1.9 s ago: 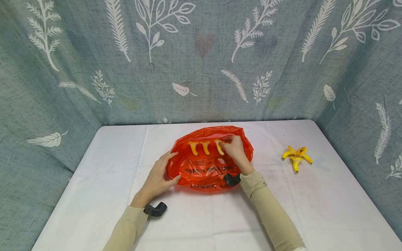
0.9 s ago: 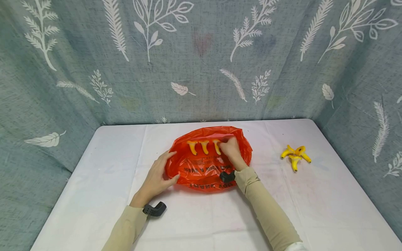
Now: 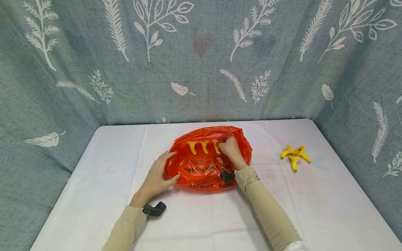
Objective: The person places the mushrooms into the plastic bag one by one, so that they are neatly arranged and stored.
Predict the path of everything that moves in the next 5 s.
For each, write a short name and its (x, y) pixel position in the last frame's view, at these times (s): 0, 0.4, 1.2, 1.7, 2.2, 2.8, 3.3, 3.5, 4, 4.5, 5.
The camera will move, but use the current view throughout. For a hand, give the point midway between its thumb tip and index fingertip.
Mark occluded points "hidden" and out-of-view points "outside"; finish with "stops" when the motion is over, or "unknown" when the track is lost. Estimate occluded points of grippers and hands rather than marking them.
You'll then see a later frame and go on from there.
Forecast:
yellow chanterelle mushroom: (287, 151) (287, 151) (287, 151) (287, 151) (287, 151) (287, 151) (287, 151) (285, 152) (286, 151) (286, 144) (282, 136)
right hand: (209, 141) (209, 141) (209, 142) (217, 137) (244, 128) (276, 133) (284, 144) (282, 147) (283, 146) (283, 139) (278, 130)

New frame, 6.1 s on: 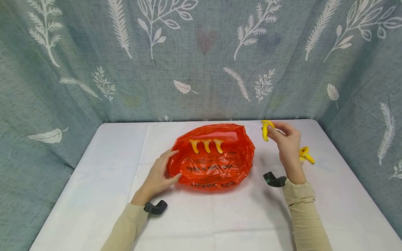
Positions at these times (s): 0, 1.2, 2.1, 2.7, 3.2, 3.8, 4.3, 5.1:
yellow chanterelle mushroom: (266, 129) (224, 143) (203, 149) (197, 158) (196, 162) stops
right hand: (261, 125) (220, 139) (198, 146) (191, 153) (190, 158) (189, 158) (189, 158) (195, 150)

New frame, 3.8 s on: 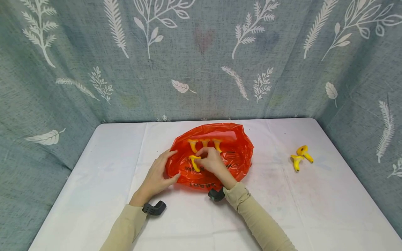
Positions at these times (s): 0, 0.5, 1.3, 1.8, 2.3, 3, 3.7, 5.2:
yellow chanterelle mushroom: (296, 162) (296, 162) (296, 162) (296, 162) (296, 162) (297, 162) (297, 162) (282, 147)
right hand: (188, 158) (188, 158) (193, 150) (206, 143) (228, 132) (264, 131) (288, 153) (273, 142)

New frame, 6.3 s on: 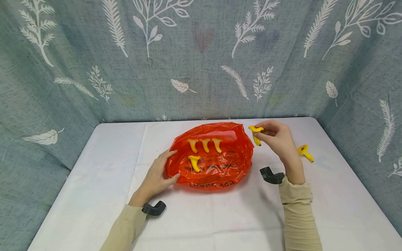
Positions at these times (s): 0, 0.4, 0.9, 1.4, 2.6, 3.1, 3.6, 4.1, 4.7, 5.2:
yellow chanterelle mushroom: (256, 135) (239, 138) (219, 145) (212, 153) (207, 161) stops
right hand: (247, 130) (231, 134) (213, 142) (206, 149) (201, 158) stops

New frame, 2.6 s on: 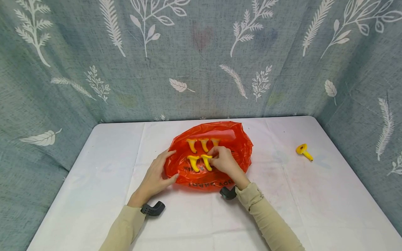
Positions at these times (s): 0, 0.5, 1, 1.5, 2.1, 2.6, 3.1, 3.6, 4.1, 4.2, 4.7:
right hand: (200, 158) (200, 157) (200, 157) (202, 157) (202, 158) (201, 157) (203, 153) (217, 142) (253, 132) (260, 132) (285, 135)

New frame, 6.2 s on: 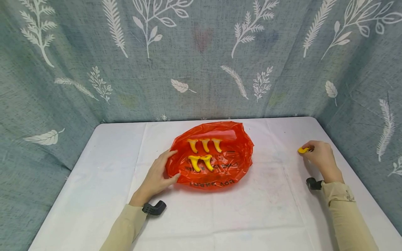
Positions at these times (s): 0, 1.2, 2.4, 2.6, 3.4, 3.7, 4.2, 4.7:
yellow chanterelle mushroom: (306, 151) (299, 141) (270, 138) (263, 137) (236, 139) (229, 144) (221, 150) (220, 156)
right hand: (294, 151) (289, 138) (262, 137) (255, 136) (230, 138) (224, 141) (215, 148) (213, 151)

